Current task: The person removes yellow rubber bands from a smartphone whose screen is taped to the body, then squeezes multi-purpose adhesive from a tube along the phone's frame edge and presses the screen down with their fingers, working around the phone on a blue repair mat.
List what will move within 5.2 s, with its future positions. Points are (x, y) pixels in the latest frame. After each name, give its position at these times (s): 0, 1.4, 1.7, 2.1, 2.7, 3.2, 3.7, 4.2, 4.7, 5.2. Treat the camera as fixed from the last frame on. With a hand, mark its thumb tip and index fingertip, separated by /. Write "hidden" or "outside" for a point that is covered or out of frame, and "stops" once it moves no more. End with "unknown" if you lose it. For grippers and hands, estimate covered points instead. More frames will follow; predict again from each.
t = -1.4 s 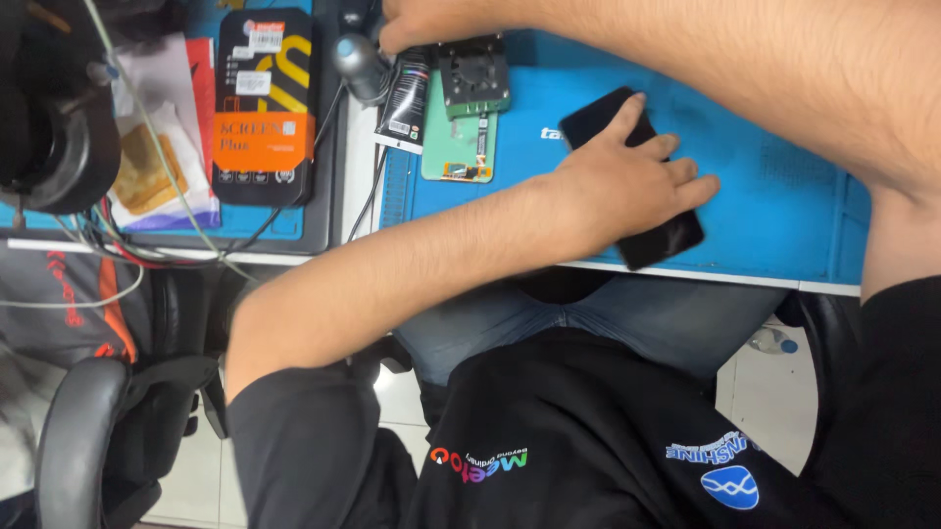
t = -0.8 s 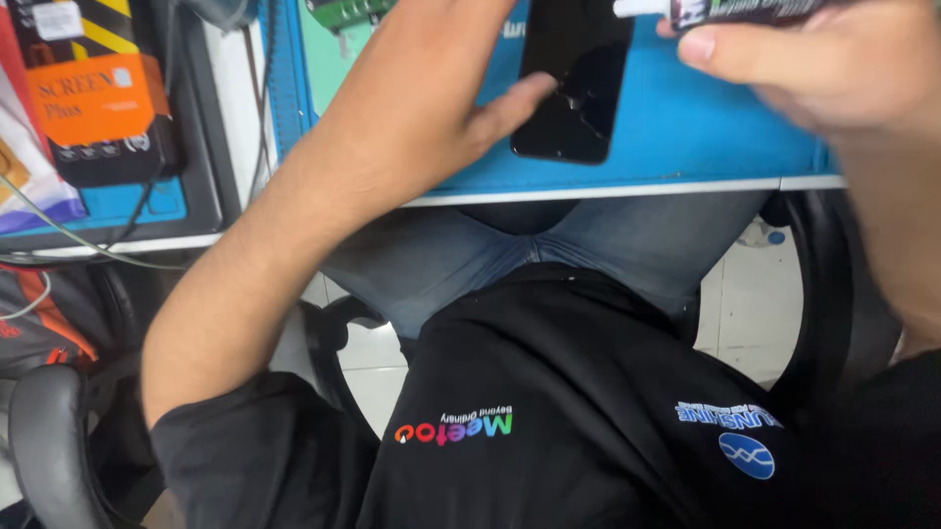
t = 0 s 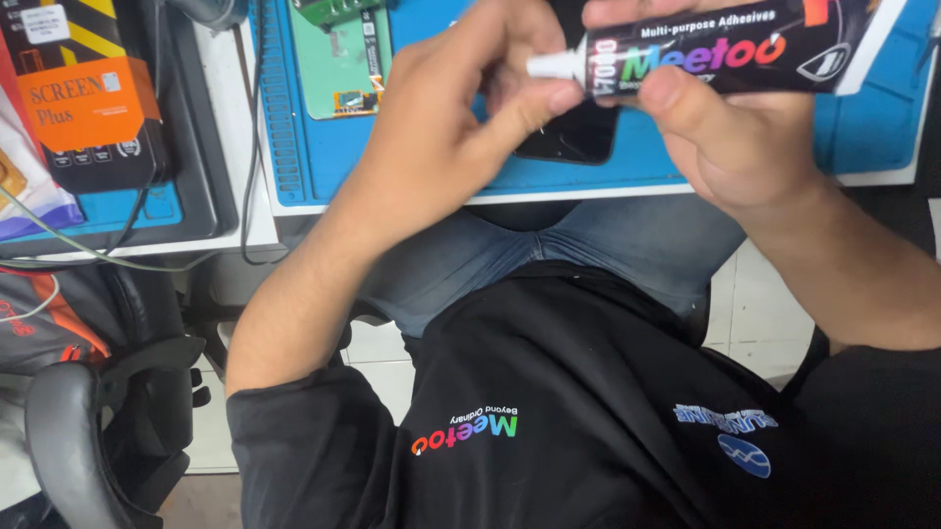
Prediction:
black smartphone: (573, 125) (569, 2) (563, 2) outside outside outside outside outside stops
black adhesive tube: (728, 56) (669, 195) (655, 181) (656, 171) (663, 165) (662, 160) (667, 158) (665, 148) (677, 142) (688, 140)
left hand: (549, 65)/(533, 44) (481, 118)/(541, 65) (480, 109)/(528, 53) (482, 105)/(526, 38) unknown
right hand: (667, 86)/(660, 24) (615, 188)/(615, 135) (603, 176)/(604, 122) (608, 170)/(607, 120) (619, 170)/(617, 125) (616, 171)/(616, 123) (627, 178)/(622, 130) (619, 171)/(618, 124) (631, 171)/(630, 123) (641, 174)/(638, 123)

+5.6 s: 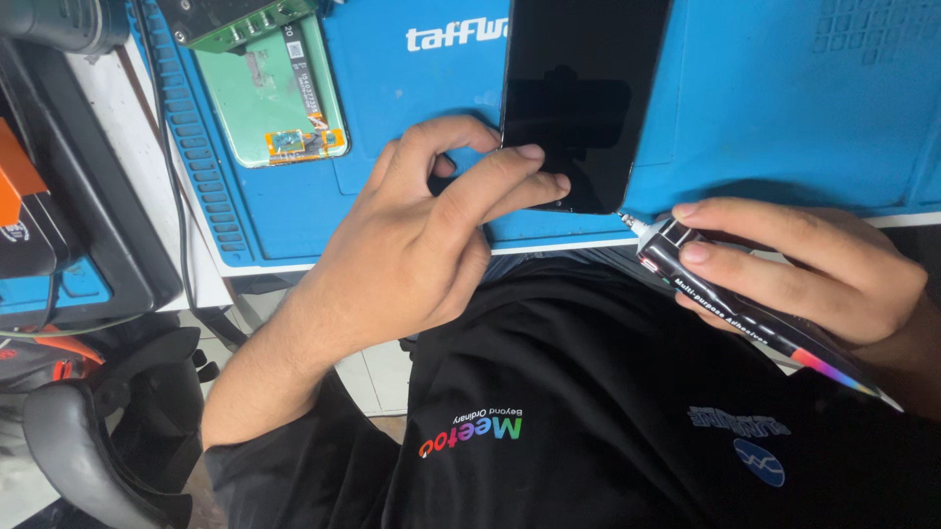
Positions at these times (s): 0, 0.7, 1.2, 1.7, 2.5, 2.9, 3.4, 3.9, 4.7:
black smartphone: (582, 86) (585, 87) (579, 90) (572, 119) (570, 112) (575, 108) (576, 108) (580, 113) (579, 118)
black adhesive tube: (756, 307) (730, 308) (757, 304) (890, 150) stops
right hand: (687, 291)/(689, 249) (665, 299)/(672, 258) (704, 299)/(698, 249) (711, 380)/(737, 272) (625, 334)/(625, 240) (614, 335)/(618, 236) (603, 337)/(614, 234) (603, 334)/(610, 243) (602, 335)/(604, 245)

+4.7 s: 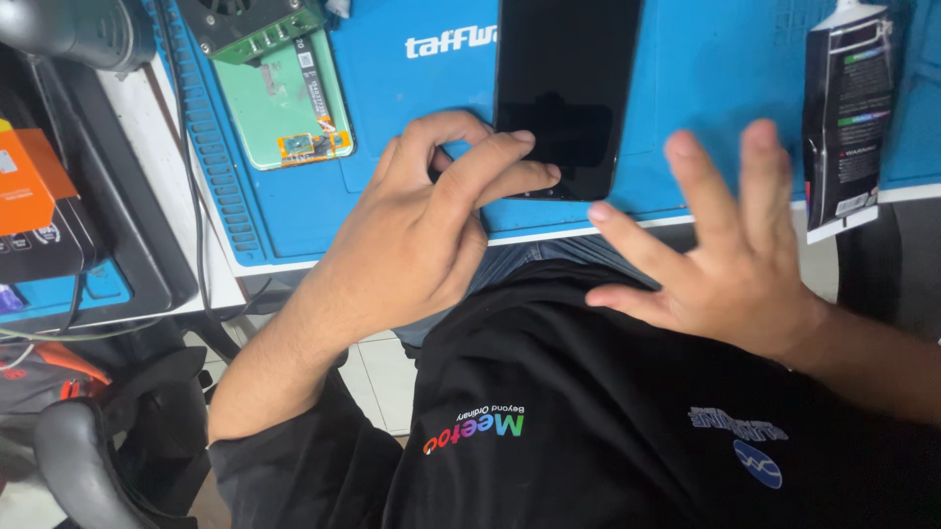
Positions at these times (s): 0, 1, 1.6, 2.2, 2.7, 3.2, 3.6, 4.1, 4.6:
black smartphone: (566, 79) (568, 81) (615, 132) (567, 145) (591, 171) (596, 148) (584, 133) stops
black adhesive tube: (847, 121) (847, 121) (847, 121) (867, 129) (858, 154) (605, 319) (582, 306) (573, 301) (575, 301)
left hand: (467, 205)/(514, 142) (460, 214)/(517, 146) (488, 142)/(535, 25) (505, 265)/(463, 119) (482, 255)/(484, 159) (435, 215)/(478, 150) (429, 195)/(480, 132) (429, 196)/(479, 130) (427, 196)/(476, 126)
right hand: (601, 304)/(597, 214) (604, 301)/(611, 209) (566, 337)/(600, 262) (870, 137)/(840, 113) (803, 197)/(849, 120) (568, 315)/(566, 241) (550, 305)/(556, 251) (548, 305)/(546, 253) (550, 304)/(549, 256)

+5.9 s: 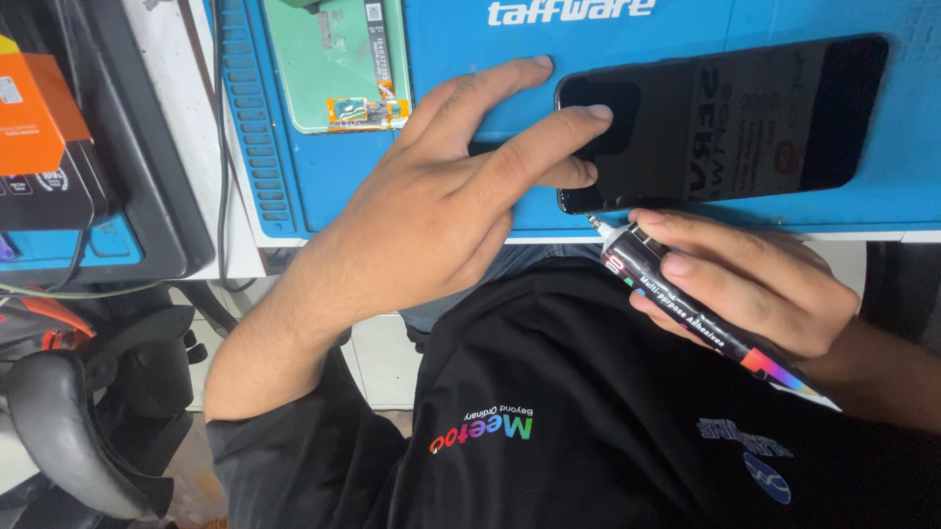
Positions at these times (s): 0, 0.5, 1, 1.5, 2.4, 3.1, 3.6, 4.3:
black smartphone: (719, 123) (721, 119) (726, 117) (726, 118) (718, 125) (698, 131) (700, 130) (673, 136)
black adhesive tube: (706, 312) (724, 309) (746, 305) (726, 303) (737, 307) (743, 310) (731, 313) (735, 312)
left hand: (501, 180)/(598, 120) (508, 176)/(604, 117) (537, 195)/(618, 165) (551, 207)/(603, 178) (536, 197)/(593, 177) (539, 220)/(576, 204) (533, 216)/(579, 209) (526, 231)/(558, 210)
right hand: (631, 302)/(663, 254) (652, 300)/(681, 251) (665, 300)/(702, 241) (650, 300)/(684, 244) (663, 293)/(700, 239) (675, 309)/(694, 235) (653, 295)/(697, 238) (669, 310)/(697, 240)

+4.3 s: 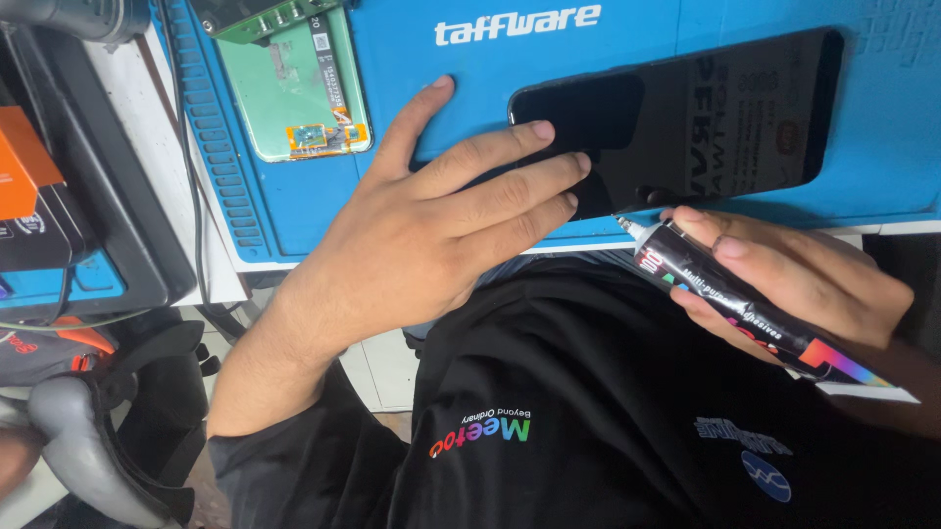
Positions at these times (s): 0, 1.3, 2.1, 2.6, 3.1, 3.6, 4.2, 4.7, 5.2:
black smartphone: (676, 125) (610, 156) (603, 166) (598, 166) (599, 166) (600, 168) (598, 168) (598, 169) (610, 178)
black adhesive tube: (753, 306) (713, 313) (700, 313) (736, 313) (696, 314) (702, 315) (738, 305) (794, 300) (891, 182)
left hand: (526, 233)/(559, 209) (471, 239)/(514, 226) (462, 231)/(514, 228) (460, 233)/(515, 228) (458, 233)/(512, 229) (460, 233)/(514, 227) (458, 232)/(515, 228) (454, 231)/(510, 231) (453, 198)/(517, 178)
right hand: (682, 306)/(708, 233) (652, 288)/(677, 245) (640, 282)/(667, 247) (666, 278)/(697, 239) (631, 289)/(664, 251) (638, 274)/(676, 248) (687, 274)/(695, 247) (751, 265)/(761, 235) (718, 261)/(871, 191)

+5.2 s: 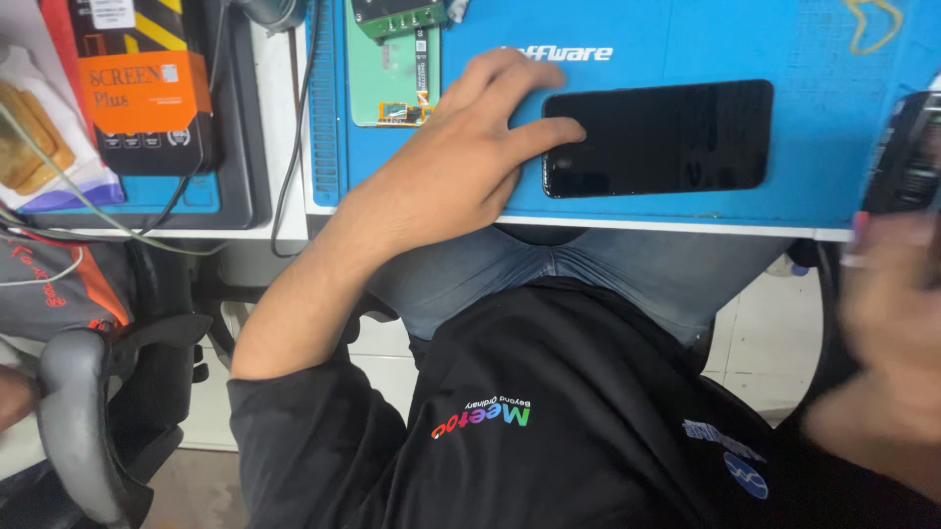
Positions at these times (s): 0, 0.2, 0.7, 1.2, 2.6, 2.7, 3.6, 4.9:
black smartphone: (656, 140) (653, 146) (657, 161) (679, 144) (679, 127) (685, 124) (683, 121) (659, 125)
left hand: (508, 155)/(572, 132) (520, 159)/(580, 134) (536, 186)/(588, 154) (544, 192)/(587, 139) (540, 191)/(582, 124) (548, 191)/(583, 124) (534, 187)/(585, 116) (524, 170)/(579, 105)
right hand: (744, 253)/(887, 170) (649, 247)/(801, 136) (633, 235)/(789, 136) (558, 305)/(564, 237) (606, 280)/(624, 203) (624, 276)/(646, 196) (652, 266)/(686, 180) (629, 263)/(654, 188)

